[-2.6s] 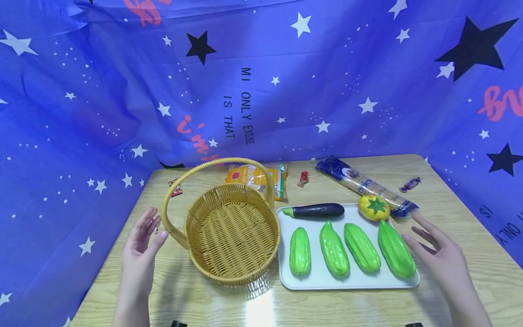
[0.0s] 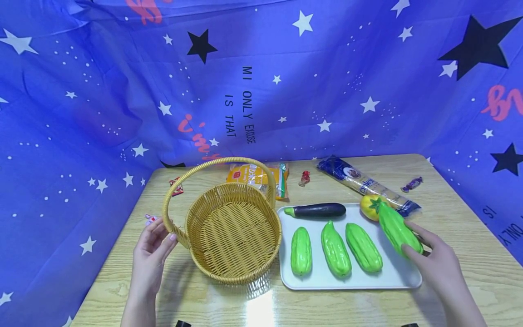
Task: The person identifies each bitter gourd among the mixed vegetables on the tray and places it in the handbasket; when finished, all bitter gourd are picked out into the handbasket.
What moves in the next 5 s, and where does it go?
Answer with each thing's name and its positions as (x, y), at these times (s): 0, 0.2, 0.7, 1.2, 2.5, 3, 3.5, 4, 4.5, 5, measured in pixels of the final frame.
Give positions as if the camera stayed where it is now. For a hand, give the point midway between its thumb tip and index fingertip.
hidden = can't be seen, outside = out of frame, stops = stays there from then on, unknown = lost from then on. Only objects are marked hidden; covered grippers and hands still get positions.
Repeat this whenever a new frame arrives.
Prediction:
green bitter gourd: (399, 232) (391, 222) (359, 209) (331, 204) (259, 212) (235, 219) (230, 235) (235, 253) (243, 263) (243, 263)
right hand: (408, 229) (400, 221) (371, 208) (343, 203) (274, 205) (251, 210) (244, 224) (247, 242) (255, 254) (255, 254)

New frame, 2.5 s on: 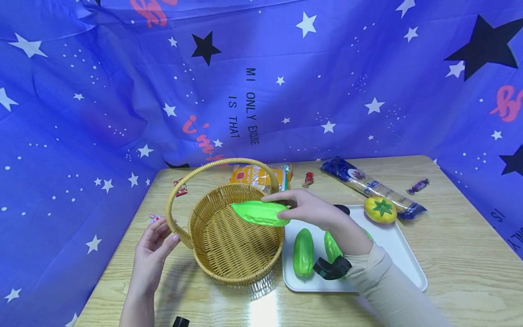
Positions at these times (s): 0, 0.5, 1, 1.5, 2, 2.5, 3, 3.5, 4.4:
green bitter gourd: (261, 213) (238, 220) (232, 236) (237, 254) (246, 264) stops
right hand: (277, 206) (254, 211) (246, 225) (249, 242) (258, 255) (258, 255) (258, 254) (258, 252) (264, 201)

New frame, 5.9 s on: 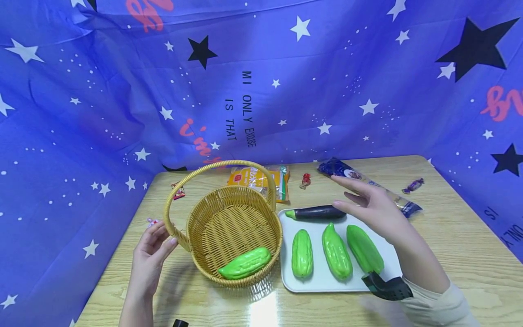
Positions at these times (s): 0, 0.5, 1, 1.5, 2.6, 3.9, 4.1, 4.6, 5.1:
green bitter gourd: (365, 250) (365, 250) (365, 250) (365, 250) (365, 250) (363, 248) (363, 248) (367, 242) (367, 232)
right hand: (338, 188) (352, 192) (372, 198) (377, 207) (380, 227) (370, 245) (371, 245) (376, 238) (376, 229)

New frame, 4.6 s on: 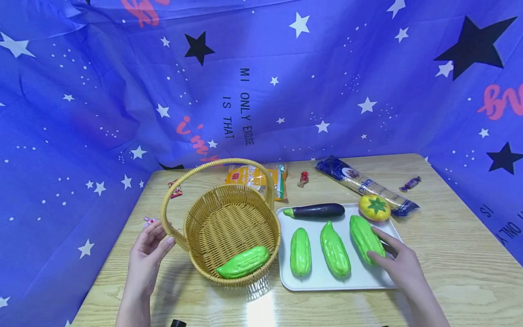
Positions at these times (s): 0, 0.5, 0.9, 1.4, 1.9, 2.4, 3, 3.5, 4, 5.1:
green bitter gourd: (367, 241) (367, 231) (360, 224) (344, 219) (326, 214) (303, 213) (287, 209) (273, 207) (260, 205) (239, 208)
right hand: (374, 237) (374, 228) (367, 220) (353, 215) (336, 213) (314, 211) (299, 207) (287, 204) (273, 202) (252, 203)

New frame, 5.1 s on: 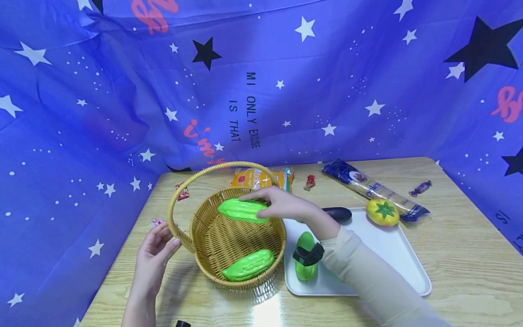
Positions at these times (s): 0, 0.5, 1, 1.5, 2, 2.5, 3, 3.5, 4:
green bitter gourd: (244, 211) (235, 214) (238, 226) (241, 245) stops
right hand: (257, 206) (248, 209) (249, 221) (251, 238) (252, 242) (249, 236) (247, 215) (250, 209) (272, 204)

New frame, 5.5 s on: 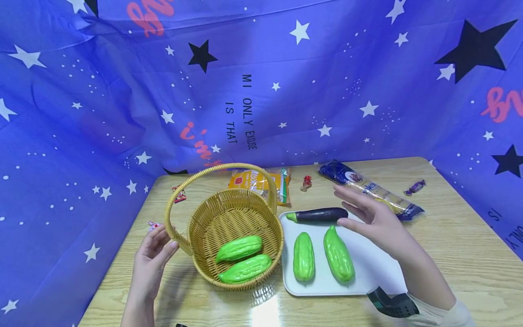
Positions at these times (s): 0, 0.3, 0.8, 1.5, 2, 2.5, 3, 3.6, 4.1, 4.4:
green bitter gourd: (339, 255) (339, 255) (339, 255) (339, 255) (338, 255) (339, 255) (344, 248) (347, 231) (333, 219) (319, 215)
right hand: (343, 201) (352, 209) (353, 227) (345, 240) (340, 249) (341, 250) (348, 244) (351, 227) (338, 218) (325, 215)

